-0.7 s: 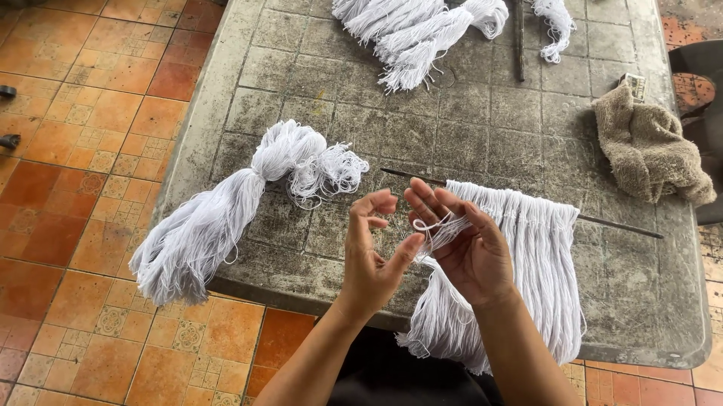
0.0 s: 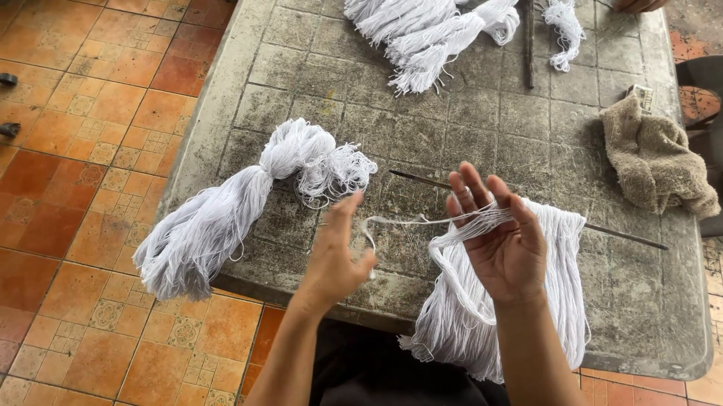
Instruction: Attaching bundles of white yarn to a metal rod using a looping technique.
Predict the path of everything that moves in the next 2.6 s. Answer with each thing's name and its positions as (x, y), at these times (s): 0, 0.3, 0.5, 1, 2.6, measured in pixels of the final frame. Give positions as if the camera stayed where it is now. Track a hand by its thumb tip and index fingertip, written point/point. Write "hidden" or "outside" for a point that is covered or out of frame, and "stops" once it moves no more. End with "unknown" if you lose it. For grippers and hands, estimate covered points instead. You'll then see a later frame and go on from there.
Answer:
thin bundle of white yarn strands: (454, 237) (434, 242) (479, 249) (436, 247) (529, 395)
tangled clump of white yarn: (338, 173) (338, 173) (342, 172) (373, 199) (348, 190)
left hand: (369, 250)/(368, 199) (414, 249)/(420, 261) (343, 209)/(344, 189) (369, 225)/(362, 208) (327, 201)/(336, 164)
right hand: (512, 201)/(488, 179) (508, 204)/(492, 203) (636, 225)/(633, 245) (407, 216)/(409, 204) (588, 357)/(586, 322)

